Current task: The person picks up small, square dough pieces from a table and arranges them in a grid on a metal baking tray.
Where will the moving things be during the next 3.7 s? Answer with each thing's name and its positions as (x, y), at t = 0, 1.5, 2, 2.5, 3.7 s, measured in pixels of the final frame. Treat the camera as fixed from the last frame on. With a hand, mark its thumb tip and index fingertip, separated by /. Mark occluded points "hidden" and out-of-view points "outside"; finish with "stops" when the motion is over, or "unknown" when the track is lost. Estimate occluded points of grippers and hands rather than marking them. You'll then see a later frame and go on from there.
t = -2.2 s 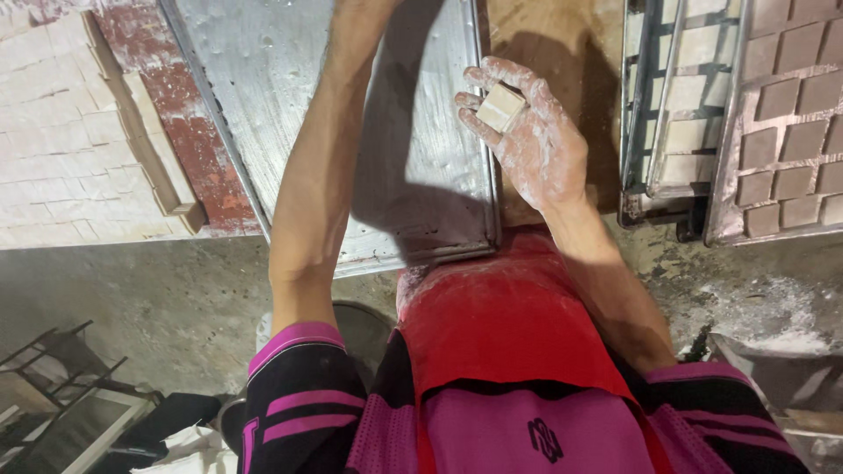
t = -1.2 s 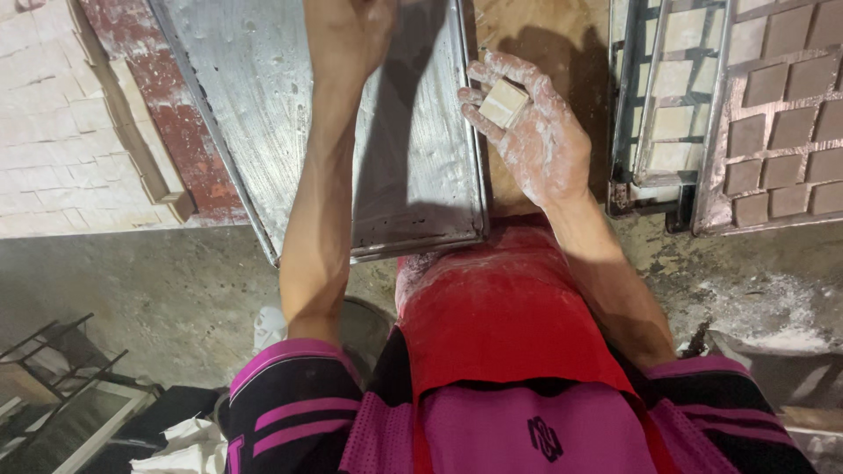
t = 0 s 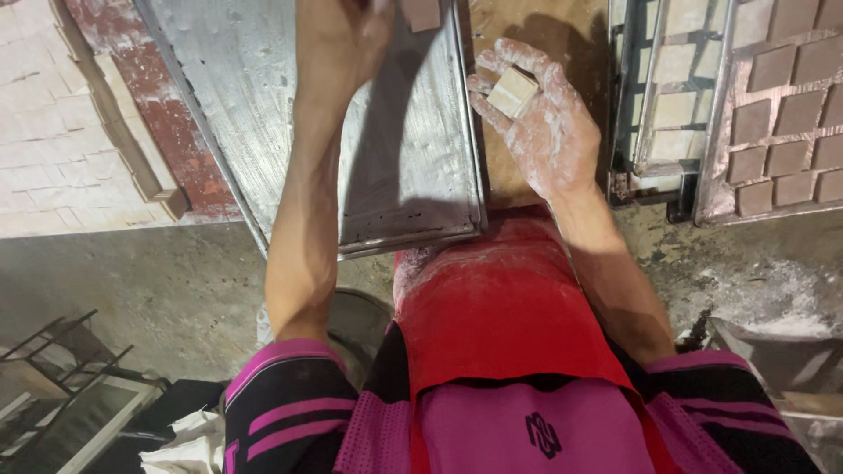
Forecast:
small stack of dough squares: (512, 92) (492, 106) (546, 90) stops
square dough piece: hidden (459, 108) (452, 99) (458, 87) (458, 87)
left hand: (391, 0)/outside (475, 116)/(461, 101) (453, 106)/(446, 86) (456, 136)/(447, 116) (460, 204)/(454, 179)
right hand: (561, 73)/(509, 48) (541, 74)/(480, 53) (600, 60)/(539, 46) (601, 65)/(542, 46) (591, 66)/(544, 43)

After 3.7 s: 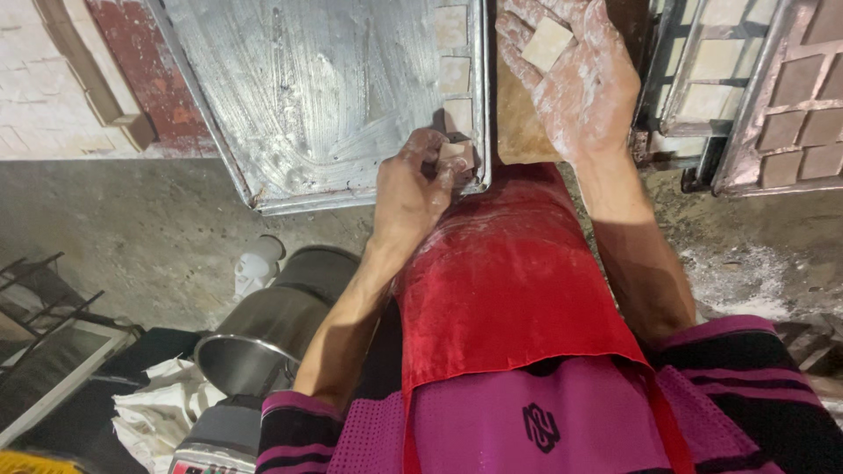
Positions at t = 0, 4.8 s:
left hand: (447, 172)/(441, 144) (118, 121)/(123, 82)
right hand: (603, 17)/outside (367, 95)/(352, 89)

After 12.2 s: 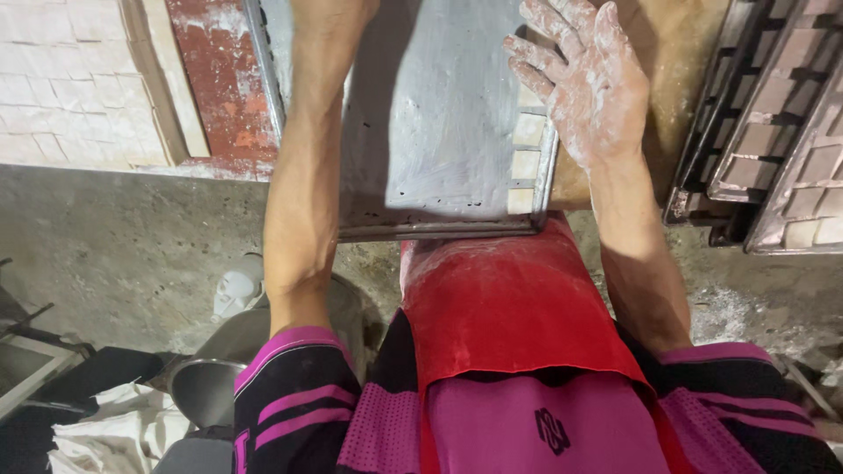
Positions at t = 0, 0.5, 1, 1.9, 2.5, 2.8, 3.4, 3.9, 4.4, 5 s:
handful of dough squares: hidden hidden hidden (246, 16) (294, 40) (293, 121) (275, 62) (288, 149) (290, 143) (305, 85)
right hand: (619, 16)/outside (544, 63)/(518, 51) (357, 142)/(341, 121) (258, 34)/(242, 11) (290, 47)/(266, 25) (289, 121)/(263, 102) (285, 13)/(264, 19) (293, 161)/(250, 115) (295, 153)/(255, 110) (279, 69)/(269, 47)

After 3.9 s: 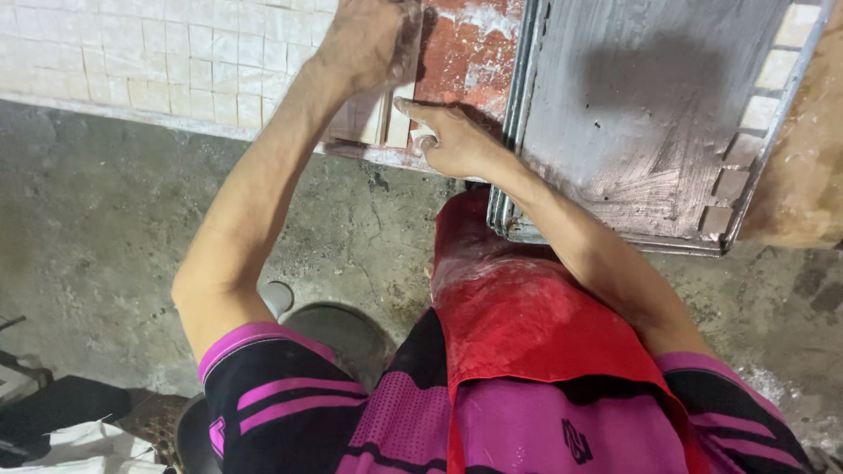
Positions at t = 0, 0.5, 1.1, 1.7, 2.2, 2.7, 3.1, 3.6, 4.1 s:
handful of dough squares: (424, 138) (424, 135) (469, 79) (433, 127) (430, 124) (450, 91) (420, 138) (423, 135) (421, 131)
left hand: (387, 52)/(402, 41) (405, 22)/(411, 6) (429, 30)/(438, 0) (428, 27)/(434, 10) (393, 15)/(392, 19) (385, 31)/(401, 17) (399, 40)/(399, 21) (405, 19)/(404, 18) (382, 71)/(398, 46)
right hand: (427, 149)/(398, 103) (428, 144)/(400, 100) (457, 59)/(444, 43) (433, 138)/(408, 93) (428, 131)/(407, 94) (447, 87)/(436, 62) (418, 146)/(398, 101) (418, 142)/(401, 98) (426, 141)/(409, 101)

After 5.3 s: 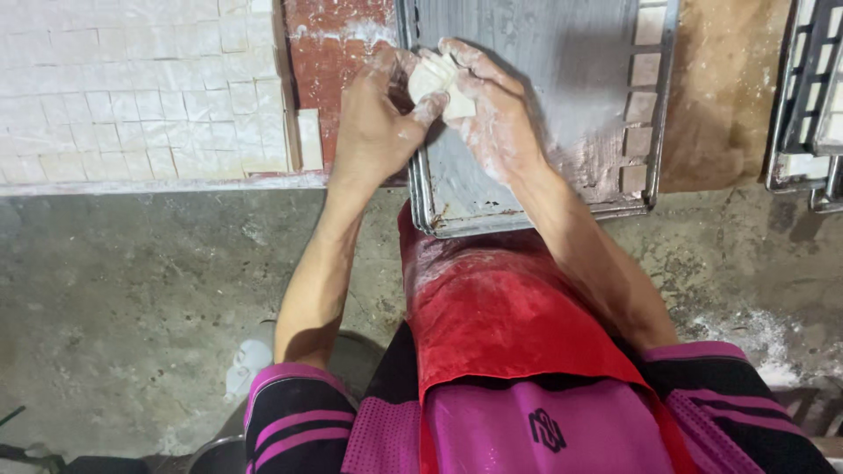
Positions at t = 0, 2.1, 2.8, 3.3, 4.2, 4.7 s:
handful of dough squares: (439, 87) (559, 52) (586, 38) (595, 40) hidden hidden
left hand: (437, 94)/(418, 68) (462, 4)/(438, 5) (509, 9)/(506, 4) (469, 14)/(479, 14) (467, 10)/(470, 7) (339, 60)/(357, 41)
right hand: (471, 71)/(444, 41) (639, 16)/(565, 11) (602, 40)/(592, 20) (613, 40)/(599, 18) (592, 38)/(549, 30) (588, 41)/(562, 33)

